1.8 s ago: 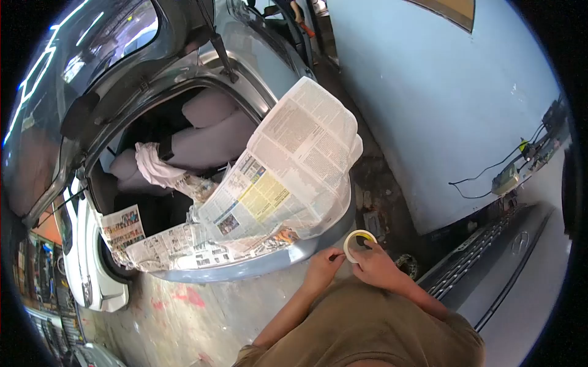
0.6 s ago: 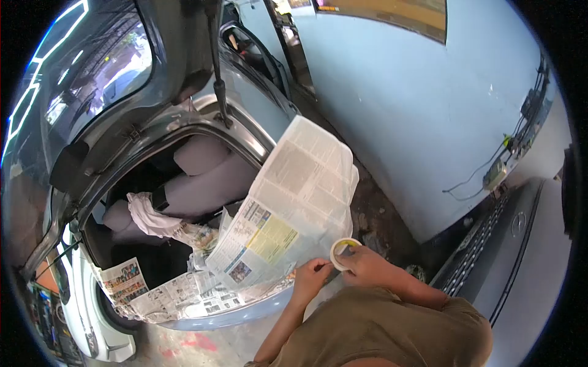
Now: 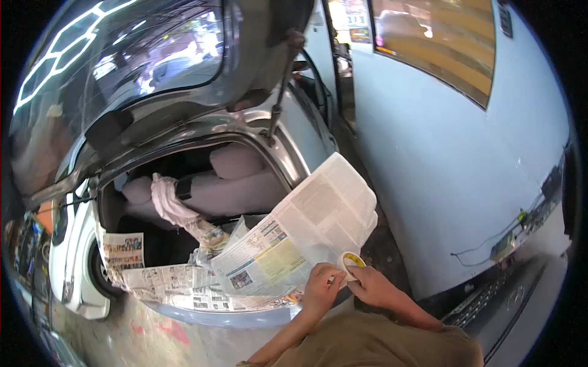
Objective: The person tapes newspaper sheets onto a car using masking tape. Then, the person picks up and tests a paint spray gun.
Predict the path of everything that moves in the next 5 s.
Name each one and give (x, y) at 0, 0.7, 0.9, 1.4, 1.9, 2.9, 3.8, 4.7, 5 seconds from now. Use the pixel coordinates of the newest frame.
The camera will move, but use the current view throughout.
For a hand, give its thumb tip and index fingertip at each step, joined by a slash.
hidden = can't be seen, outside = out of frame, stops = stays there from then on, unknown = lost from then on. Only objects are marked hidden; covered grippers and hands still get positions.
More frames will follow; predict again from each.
masking tape roll: (352, 266) (368, 216) (355, 193) (323, 155) (321, 151) (360, 249) (365, 256) (356, 253) (338, 263)
large newspaper sheet with yellow panel: (296, 234) (296, 234) (296, 234) (288, 243) stops
left hand: (344, 275)/(339, 271) (340, 253)/(328, 234) (327, 231)/(313, 216) (318, 190)/(307, 181) (324, 185)/(305, 172) (352, 263)/(349, 258) (353, 273)/(350, 269) (351, 274)/(337, 269) (345, 282)/(338, 280)
right hand: (350, 284)/(350, 273) (352, 244)/(353, 239) (340, 218)/(343, 211) (314, 170)/(321, 170) (310, 166)/(319, 167) (361, 269)/(360, 261) (364, 278)/(366, 271) (365, 265)/(356, 256) (351, 273)/(339, 264)

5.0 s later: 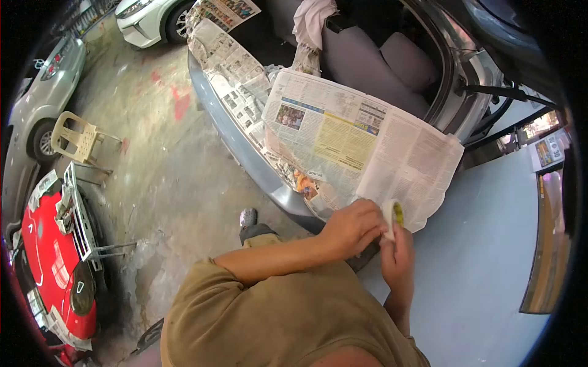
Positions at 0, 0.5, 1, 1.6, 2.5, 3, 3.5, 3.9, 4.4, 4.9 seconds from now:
masking tape roll: (393, 219) (316, 232) (344, 184) (341, 193) (315, 175) (314, 160) hidden hidden hidden hidden
large newspaper sheet with yellow panel: (363, 151) (363, 151) (379, 169) (388, 171) stops
left hand: (381, 238)/(381, 229) (229, 152)/(242, 151) (271, 165)/(271, 167) (305, 164)/(305, 165) (308, 167)/(306, 167) (292, 161)/(291, 163) (244, 183)/(243, 186) (260, 185)/(258, 186) (265, 212)/(262, 213) (319, 223)/(316, 223)
right hand: (388, 238)/(393, 220) (298, 191)/(291, 177) (341, 150)/(352, 148) (343, 154)/(350, 154) (313, 150)/(317, 143) (322, 146)/(325, 147) (271, 178)/(275, 178) (333, 246)/(338, 247) unknown

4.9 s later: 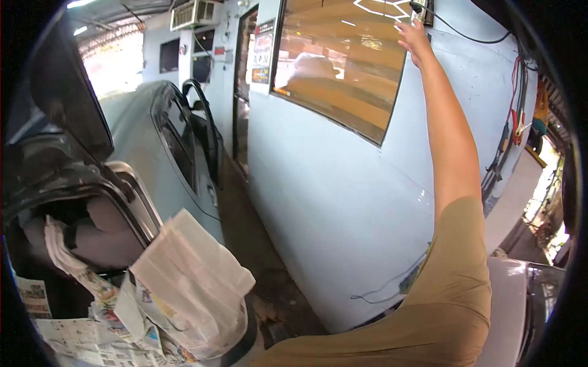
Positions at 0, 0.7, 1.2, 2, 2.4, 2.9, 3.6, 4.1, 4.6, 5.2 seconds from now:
left hand: (232, 350)/(232, 352) outside outside unknown
right hand: (395, 22)/(411, 21) (365, 14)/(354, 14) (264, 283)/(269, 267) outside outside outside unknown

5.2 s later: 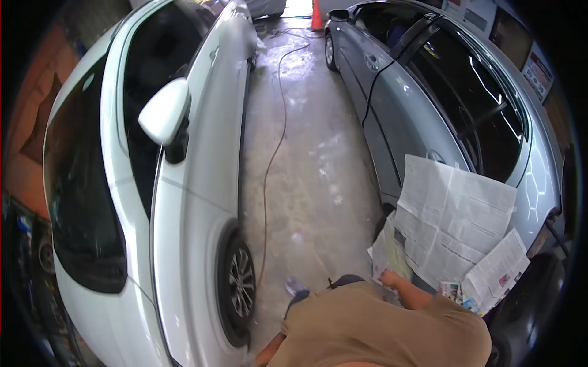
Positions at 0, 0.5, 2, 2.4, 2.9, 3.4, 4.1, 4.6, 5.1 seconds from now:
left hand: (287, 327)/(288, 328) (270, 178)/(268, 181) (277, 45)/(276, 49) (278, 44)/(277, 47) (276, 24)/(275, 27) (286, 8)/(285, 10) (286, 8)/(286, 8) (274, 24)/(273, 26) (275, 26)/(273, 28)
right hand: (376, 279)/(380, 278) (361, 249)/(364, 254) (317, 54)/(319, 58) (305, 31)/(307, 33) (313, 25)/(314, 27) (314, 18)/(316, 19) (286, 17)/(285, 18) (279, 30)/(279, 31) (279, 33)/(277, 33)

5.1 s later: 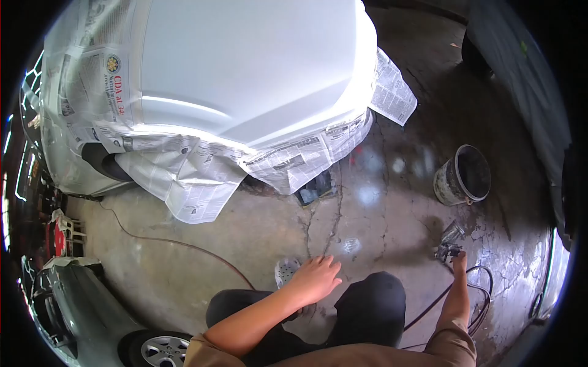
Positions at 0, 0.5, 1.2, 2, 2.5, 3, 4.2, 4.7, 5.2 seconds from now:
paint spray gun with air hose: (447, 247) (441, 254) (351, 195) (339, 229) (343, 229) (343, 227) (321, 227) (305, 228) (324, 223)
left hand: (338, 281)/(336, 264) (334, 292)/(332, 277) (337, 251)/(338, 247) (334, 270)/(340, 269) (336, 271)/(342, 269) (337, 269)/(341, 270) (375, 338)/(382, 315) (360, 315)/(365, 297) (320, 250)/(324, 243)
right hand: (452, 259)/(457, 250) (443, 266)/(448, 262) (340, 216)/(340, 210) (325, 241)/(330, 237) (329, 241)/(333, 239) (328, 238)/(332, 235) (314, 238)/(324, 234) (297, 239)/(308, 238) (318, 249)/(318, 250)

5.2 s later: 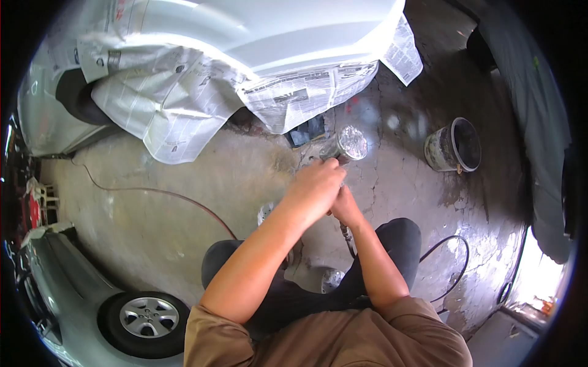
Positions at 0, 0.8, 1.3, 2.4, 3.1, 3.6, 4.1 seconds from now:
paint spray gun with air hose: (338, 156) (357, 159) (358, 129) (304, 107) (413, 117) (320, 95) (398, 104)
left hand: (333, 184)/(337, 178) (346, 165)/(350, 154) (342, 191)/(348, 191) (362, 186)/(351, 185) (384, 197)/(374, 193) (392, 196)/(390, 190) (419, 231)/(418, 218)
right hand: (322, 188)/(320, 190) (336, 176)/(337, 168) (344, 144)/(342, 151) (284, 125)/(299, 120) (387, 127)/(390, 128) (302, 121)/(317, 112) (370, 116)/(379, 115)

